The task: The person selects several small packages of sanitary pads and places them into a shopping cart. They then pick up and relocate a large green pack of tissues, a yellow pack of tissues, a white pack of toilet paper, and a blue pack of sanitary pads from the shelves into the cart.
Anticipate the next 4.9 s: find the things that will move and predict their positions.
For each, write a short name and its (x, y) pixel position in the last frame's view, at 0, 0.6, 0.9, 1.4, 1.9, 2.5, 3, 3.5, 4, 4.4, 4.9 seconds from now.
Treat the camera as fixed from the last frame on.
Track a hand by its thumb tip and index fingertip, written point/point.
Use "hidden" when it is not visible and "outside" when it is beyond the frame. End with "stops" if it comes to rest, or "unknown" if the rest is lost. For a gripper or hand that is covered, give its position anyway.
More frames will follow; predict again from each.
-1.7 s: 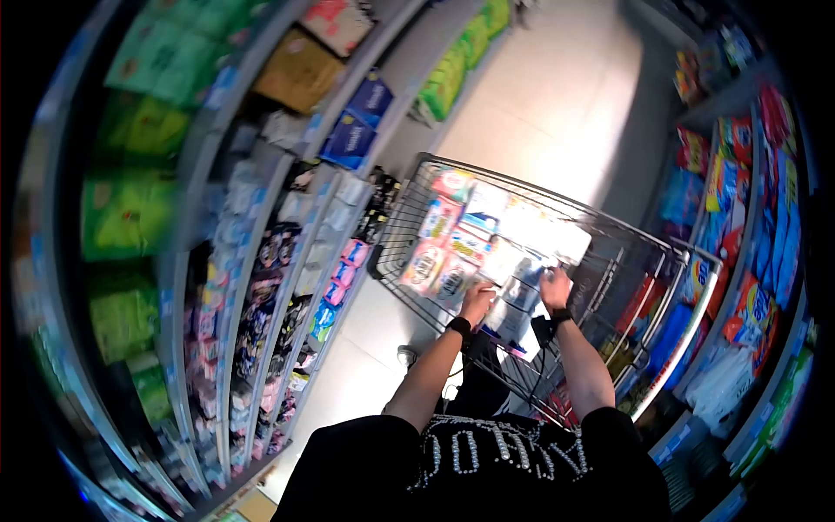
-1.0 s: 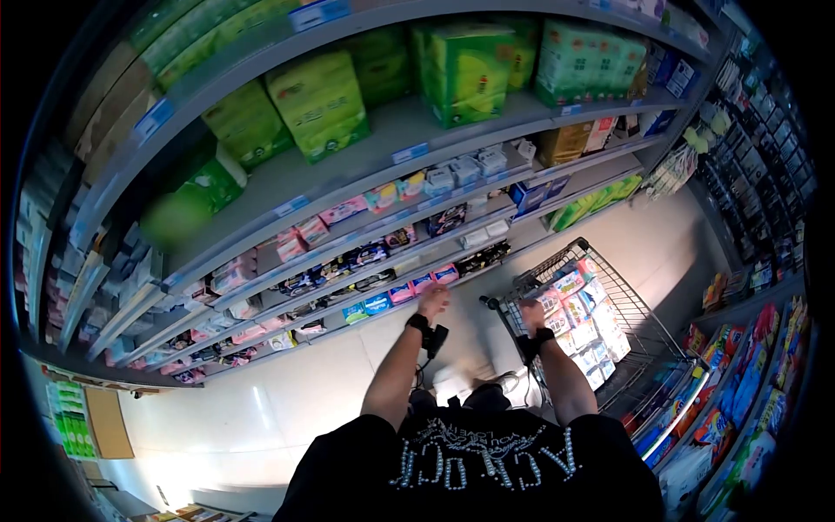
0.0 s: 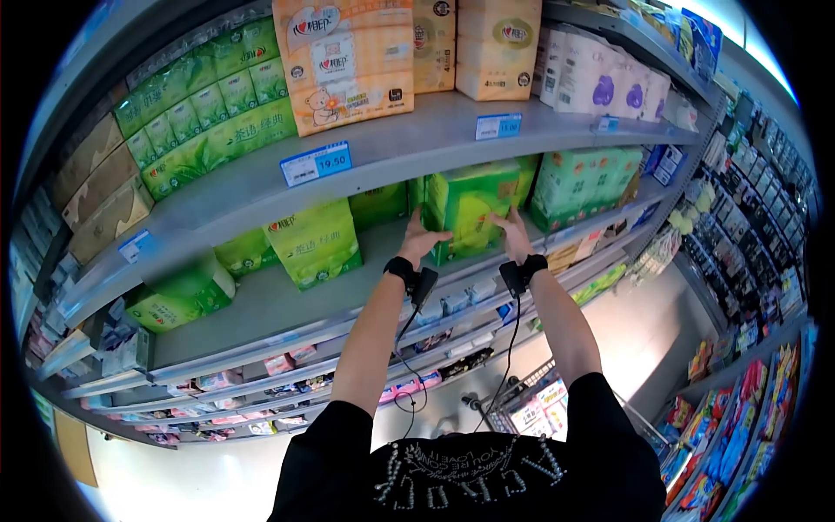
bright green tissue pack with yellow swirl: (471, 210) (467, 210) (471, 232) (508, 398) (552, 459) (575, 441) (581, 431) (599, 430) (604, 432) stops
left hand: (449, 231)/(419, 203) (457, 226)/(419, 198) (450, 236)/(410, 224) (491, 407)/(504, 400) (545, 464)/(548, 460) (566, 421)/(574, 428) (589, 415)/(586, 420) (602, 427)/(591, 433) (601, 436)/(595, 437) (586, 440)/(580, 438) (533, 413)/(531, 412)
right hand: (493, 212)/(498, 196) (505, 200)/(491, 198) (500, 239)/(487, 230) (546, 430)/(547, 409) (574, 485)/(563, 475) (606, 464)/(604, 450) (607, 447)/(598, 442) (617, 445)/(614, 448) (621, 447)/(628, 444) (616, 453)/(625, 445) (565, 440)/(565, 434)

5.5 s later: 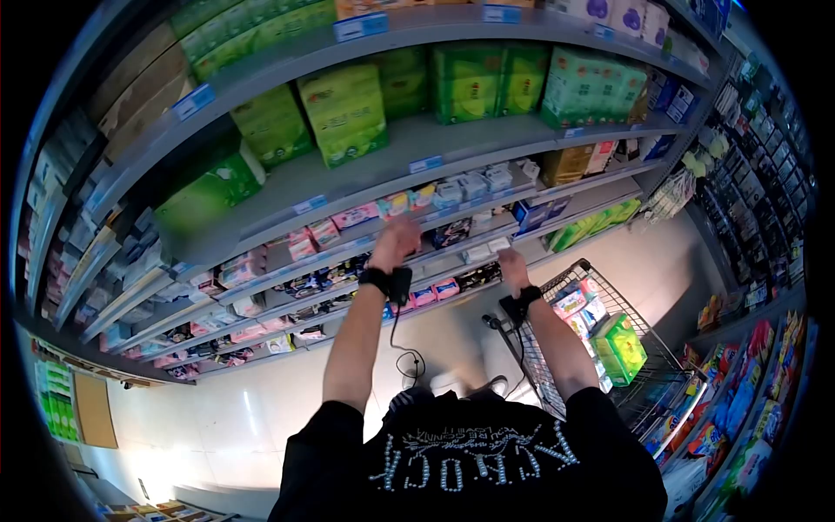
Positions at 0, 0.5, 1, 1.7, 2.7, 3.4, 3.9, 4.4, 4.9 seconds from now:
yellow-green tissue pack: (344, 112) (344, 112) (342, 118) (404, 111) (618, 331) (635, 353) (619, 357) (616, 369) (618, 370)
left hand: (404, 218)/(412, 214) (310, 117)/(304, 113) (325, 114)/(314, 102) (379, 80)/(385, 86) (605, 275)/(611, 294) (634, 307)/(630, 317) (610, 335)/(600, 337) (593, 359)/(582, 363) (579, 364)/(574, 361)
right hand: (500, 255)/(499, 248) (391, 119)/(402, 102) (373, 114)/(376, 98) (458, 106)/(461, 101) (622, 368)/(618, 352) (630, 388)/(626, 375) (630, 383)/(625, 382) (625, 386)/(631, 383) (619, 390)/(632, 384)

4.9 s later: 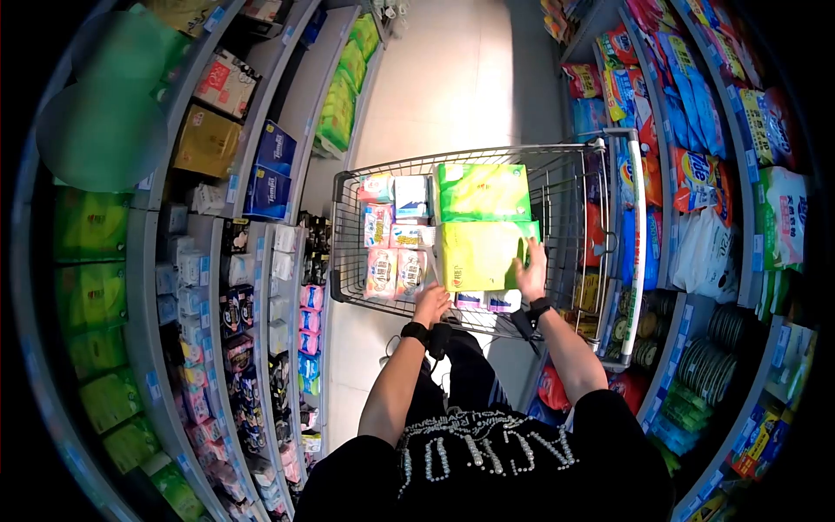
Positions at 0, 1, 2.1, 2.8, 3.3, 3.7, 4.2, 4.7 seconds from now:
long green tissue pack: (176, 489) (176, 489) (178, 492) (180, 498) (178, 497) (155, 478) (287, 372) (449, 306)
left hand: (442, 283)/(440, 277) (243, 431)/(245, 422) (184, 517)/(185, 514) outside/(185, 520) (187, 521)/(181, 517) (154, 510)/(154, 497) (184, 400)/(187, 373) (277, 247)/(330, 240)
right hand: (517, 257)/(527, 236) (264, 338)/(261, 336) (159, 488)/(140, 471) (160, 483)/(153, 470) (164, 488)/(154, 469) (138, 469)/(138, 457) (395, 388)/(374, 366) (548, 356)/(523, 335)

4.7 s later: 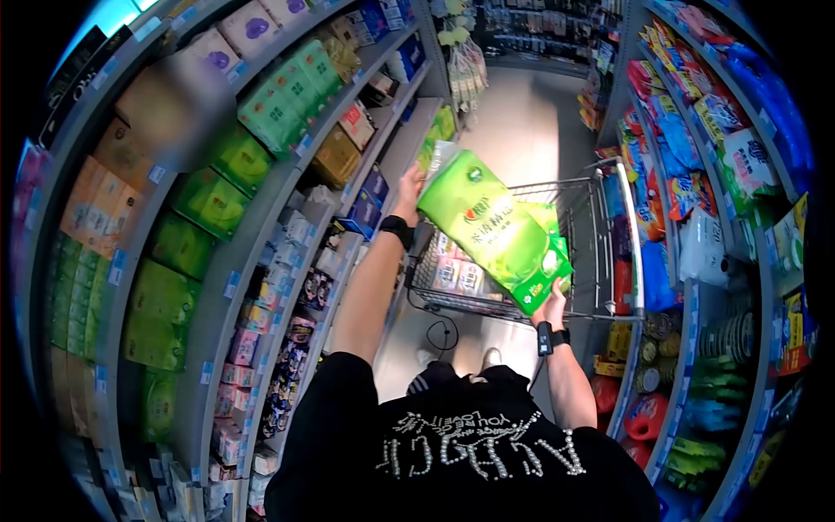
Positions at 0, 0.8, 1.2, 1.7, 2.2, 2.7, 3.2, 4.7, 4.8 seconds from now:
long green tissue pack: (493, 231) (505, 218) (507, 217) (456, 236) (467, 235) (471, 246) (467, 262) stops
left hand: (414, 159)/(436, 170) (424, 131)/(449, 143) (438, 154)/(450, 161) (424, 197)/(422, 197) (460, 195)/(459, 188) (460, 247)/(454, 231) (441, 269)/(440, 268) (71, 230)/(70, 225) (71, 227)/(72, 226)
right hand: (561, 272)/(543, 262) (555, 278)/(537, 267) (570, 260)/(558, 251) (493, 272)/(494, 264) (476, 277)/(486, 282) (481, 289)/(491, 285) (493, 293)/(493, 291) (102, 186)/(98, 167) (104, 189)/(99, 175)

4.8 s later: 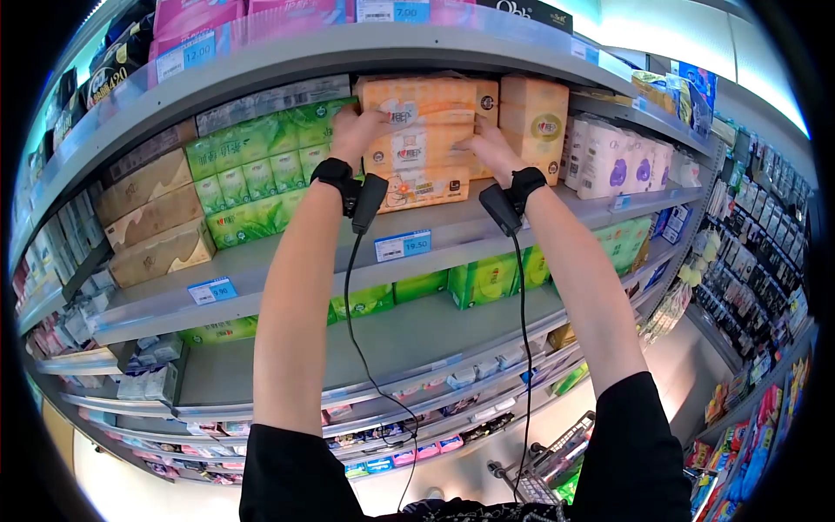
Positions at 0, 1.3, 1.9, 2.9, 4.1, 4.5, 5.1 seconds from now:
pale orange tissue pack: (416, 142) (683, 257) (660, 486) outside (643, 507) (667, 474) (679, 461)
left hand: (383, 111)/(376, 108) (720, 292)/(717, 188) (681, 456)/(673, 457) (610, 503)/(607, 510) (635, 490)/(625, 491) (651, 479)/(642, 480) (640, 467)/(636, 469)
right hand: (460, 142)/(461, 117) (695, 285)/(699, 269) (670, 501)/(664, 490) outside outside/(639, 520) (668, 493)/(669, 492) (656, 485)/(665, 481)

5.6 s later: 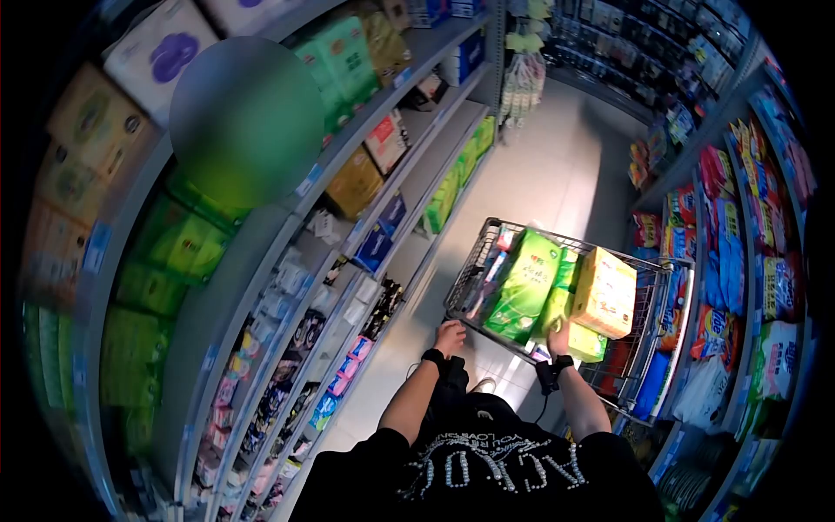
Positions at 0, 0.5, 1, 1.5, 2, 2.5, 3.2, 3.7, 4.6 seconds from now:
mint green tissue pack: (267, 134) (267, 134) (267, 137) (278, 132) (375, 128) (566, 261) (589, 305) (576, 273) (602, 233)
left hand: (460, 321)/(459, 318) (326, 234)/(329, 228) (242, 158)/(221, 153) (266, 157)/(237, 140) (360, 149)/(329, 101) (563, 244)/(563, 244) (586, 270)/(590, 278) (573, 260)/(546, 255) (579, 226)/(569, 230)
right hand: (549, 325)/(566, 308) (442, 262)/(440, 263) (290, 143)/(301, 117) (296, 141)/(295, 120) (397, 161)/(399, 144) (587, 300)/(579, 287) (592, 341)/(597, 329) (593, 294)/(589, 291) (597, 267)/(603, 280)

